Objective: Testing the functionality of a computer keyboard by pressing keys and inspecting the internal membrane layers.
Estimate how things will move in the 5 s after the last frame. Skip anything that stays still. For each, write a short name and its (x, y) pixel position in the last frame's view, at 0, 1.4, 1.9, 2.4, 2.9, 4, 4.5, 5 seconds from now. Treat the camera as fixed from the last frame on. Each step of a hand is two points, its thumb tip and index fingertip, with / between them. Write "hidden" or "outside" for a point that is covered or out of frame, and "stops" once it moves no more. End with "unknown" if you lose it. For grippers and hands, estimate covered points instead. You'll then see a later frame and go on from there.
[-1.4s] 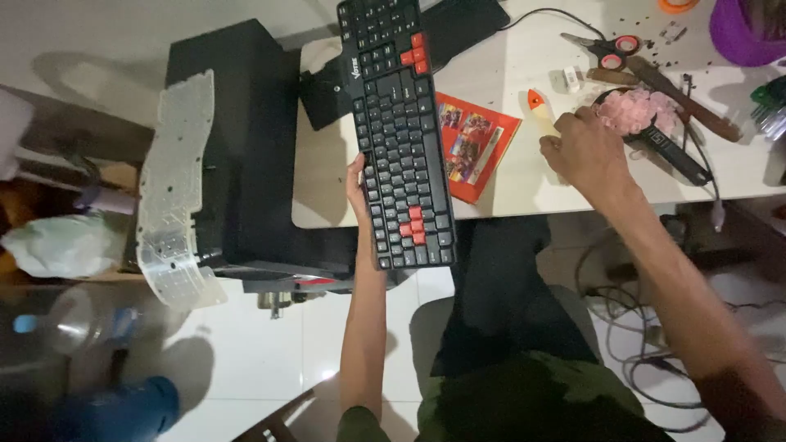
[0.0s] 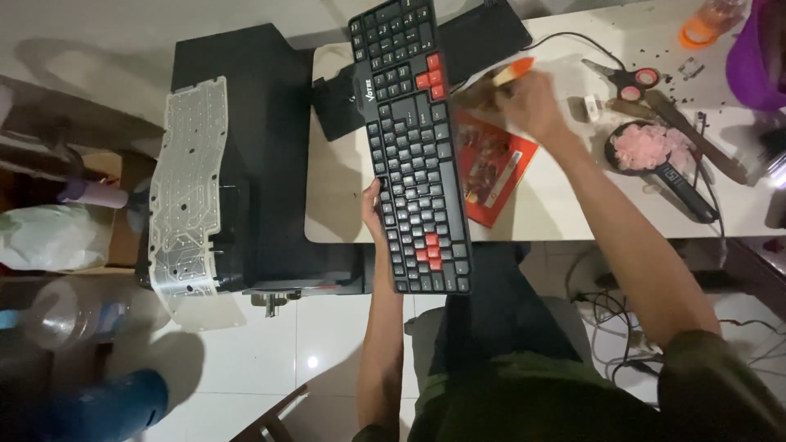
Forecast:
small paintbrush with orange-tipped handle: (495, 81) (594, 91) (598, 146) (578, 106) (608, 63) (621, 57) (646, 50) (581, 107)
right hand: (505, 93)/(508, 99) (592, 94)/(587, 91) (590, 152)/(590, 140) (569, 118)/(568, 117) (582, 80)/(618, 74) (617, 73)/(640, 73) (641, 65)/(660, 55) (573, 110)/(572, 118)

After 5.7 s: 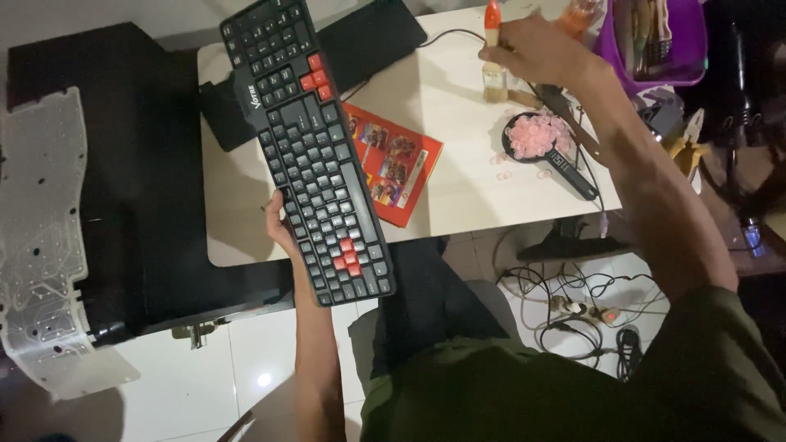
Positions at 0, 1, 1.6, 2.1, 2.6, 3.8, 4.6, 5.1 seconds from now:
small paintbrush with orange-tipped handle: (494, 54) hidden (500, 45) (517, 42) (560, 94) (478, 21) (473, 27) outside
thin black cable: (467, 32) (467, 32) (467, 32) (467, 32) (467, 32) (455, 30) (462, 47) (466, 60)

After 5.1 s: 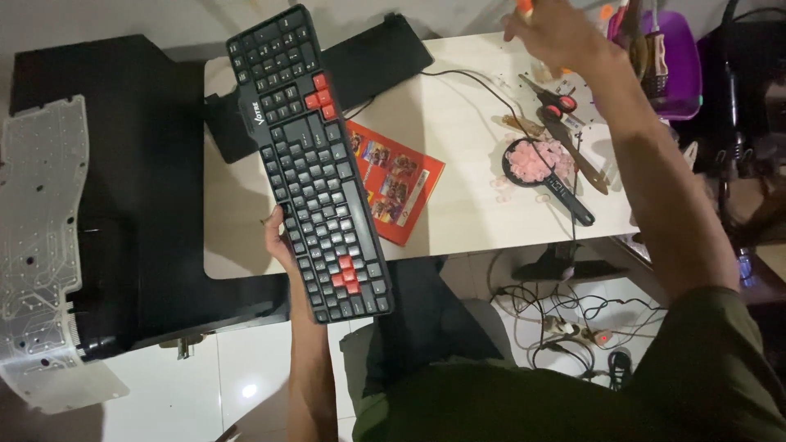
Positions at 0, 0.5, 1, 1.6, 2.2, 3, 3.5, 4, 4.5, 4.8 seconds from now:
black keyboard with red keys: (309, 166) (312, 170) (303, 170) (276, 176) (247, 183) (261, 190) (264, 188) (264, 176) (269, 164) (271, 185)
small paintbrush with orange-tipped handle: (528, 15) (536, 36) (464, 96) (432, 182) (474, 186) (421, 276) (412, 185) (377, 164) (357, 230) (433, 179)
left hand: (282, 208)/(302, 190) (283, 208)/(302, 193) (277, 213)/(306, 196) (252, 214)/(263, 203) (200, 222)/(205, 202) (221, 220)/(225, 199) (211, 224)/(215, 203) (213, 223)/(219, 200) (252, 202)/(233, 187) (243, 224)/(238, 203)
right hand: (506, 20)/(510, 43) (514, 32)/(522, 47) (443, 105)/(441, 93) (422, 188)/(412, 183) (429, 192)/(428, 162) (410, 275)/(400, 266) (394, 205)/(390, 197) (392, 178)/(375, 184) (375, 230)/(364, 224) (418, 192)/(407, 186)

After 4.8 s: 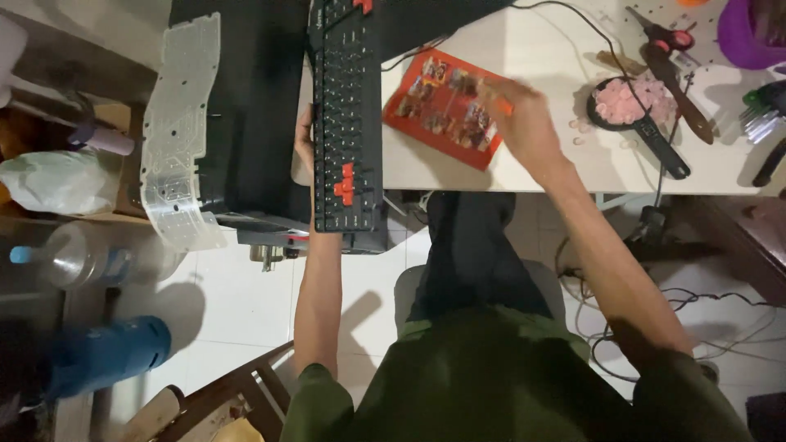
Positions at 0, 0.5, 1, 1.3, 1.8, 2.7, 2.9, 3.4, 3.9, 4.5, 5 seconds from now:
black keyboard with red keys: (346, 96) (362, 101) (364, 96) (363, 98) (370, 104) (365, 111) (369, 115) (362, 108) (357, 107) (344, 110) (331, 104)
small paintbrush with orange-tipped handle: (494, 101) (480, 174) (484, 212) (531, 129) (534, 61) (580, 122) (553, 156) (491, 172) (502, 166) (583, 61) (623, 68)
red notebook with pictures: (450, 107) (450, 107) (450, 107) (450, 107) (450, 107) (450, 107) (450, 107) (450, 107) (421, 122) (519, 72) (505, 76)
left hand: (319, 126)/(318, 110) (322, 122)/(323, 110) (322, 125)/(322, 108) (332, 122)/(334, 108) (328, 125)/(336, 116) (328, 133)/(343, 125) (337, 131)/(351, 123) (319, 134)/(330, 120) (331, 138)/(332, 120) (311, 132)/(325, 126) (299, 141)/(295, 120)
right hand: (477, 113)/(467, 107) (486, 180)/(475, 169) (486, 212)/(476, 202) (520, 152)/(515, 136) (529, 74)/(527, 66) (571, 136)/(568, 118) (556, 174)/(547, 163) (476, 173)/(472, 154) (465, 148)/(469, 136) (555, 62)/(583, 73) (560, 60)/(584, 70)

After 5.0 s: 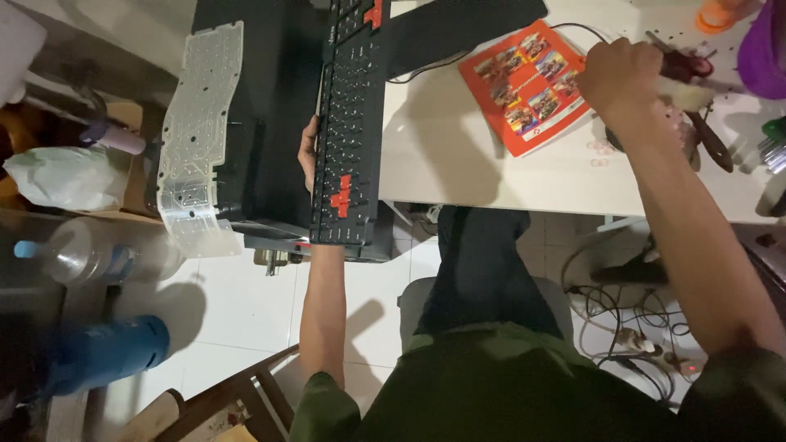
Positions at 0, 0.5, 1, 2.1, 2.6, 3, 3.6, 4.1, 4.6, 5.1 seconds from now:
black keyboard with red keys: (351, 108) (351, 102) (346, 94) (331, 93) (330, 99) (337, 106) (312, 108) (311, 105) (319, 116) (358, 124)
small paintbrush with orange-tipped handle: (645, 83) (575, 47) (473, 75) (446, 100) (479, 104) (461, 117) (438, 96) (390, 140) (443, 140) (513, 154)
left hand: (318, 144)/(314, 123) (318, 131)/(315, 118) (314, 114)/(312, 95) (300, 113)/(294, 88) (284, 124)/(296, 95) (311, 131)/(297, 102) (280, 124)/(278, 101) (261, 120)/(272, 94) (293, 135)/(291, 106) (340, 146)/(316, 113)
right hand: (580, 73)/(604, 84) (557, 57)/(589, 80) (466, 72)/(481, 78) (426, 102)/(431, 89) (466, 118)/(464, 108) (444, 128)/(445, 126) (426, 107)/(427, 92) (380, 152)/(362, 148) (427, 151)/(431, 156) (498, 172)/(496, 154)

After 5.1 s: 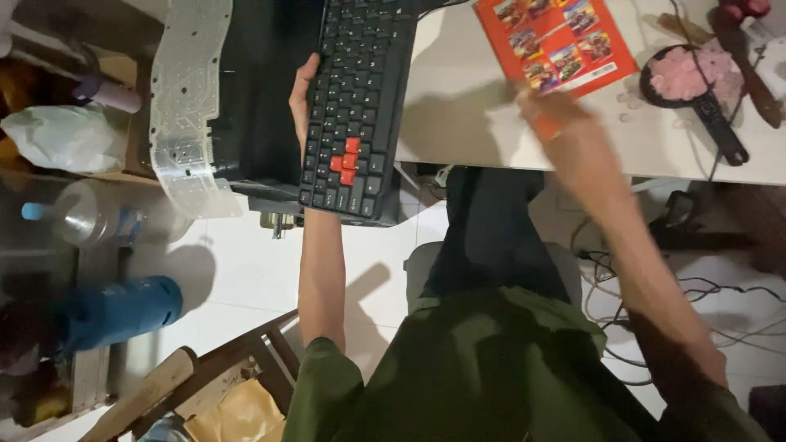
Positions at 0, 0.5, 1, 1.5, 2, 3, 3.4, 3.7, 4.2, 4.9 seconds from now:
black keyboard with red keys: (361, 76) (375, 81) (379, 81) (405, 83) (442, 53) (411, 81) (406, 96) (419, 93) (406, 101) (423, 95)
small paintbrush with orange-tipped handle: (533, 110) (454, 187) (593, 42) (570, 108) (598, 38) (540, 129) (553, 152) (560, 158) (565, 85) (515, 122)
red notebook with pictures: (553, 34) (553, 34) (543, 45) (484, 93) (515, 99) (498, 91) (492, 103) (483, 109) stops
left hand: (341, 102)/(314, 64) (353, 105)/(333, 77) (332, 94)/(341, 80) (369, 113)/(365, 86) (409, 70)/(439, 67) (372, 96)/(392, 90) (374, 107)/(390, 99) (394, 88)/(393, 84) (377, 113)/(394, 109) (389, 107)/(415, 106)
right hand: (515, 131)/(514, 111) (447, 193)/(439, 189) (579, 39)/(594, 26) (518, 112)/(519, 83) (589, 1)/outside (522, 147)/(540, 100) (515, 143)/(549, 123) (519, 145)/(528, 145) (548, 90)/(541, 102) (512, 131)/(498, 126)

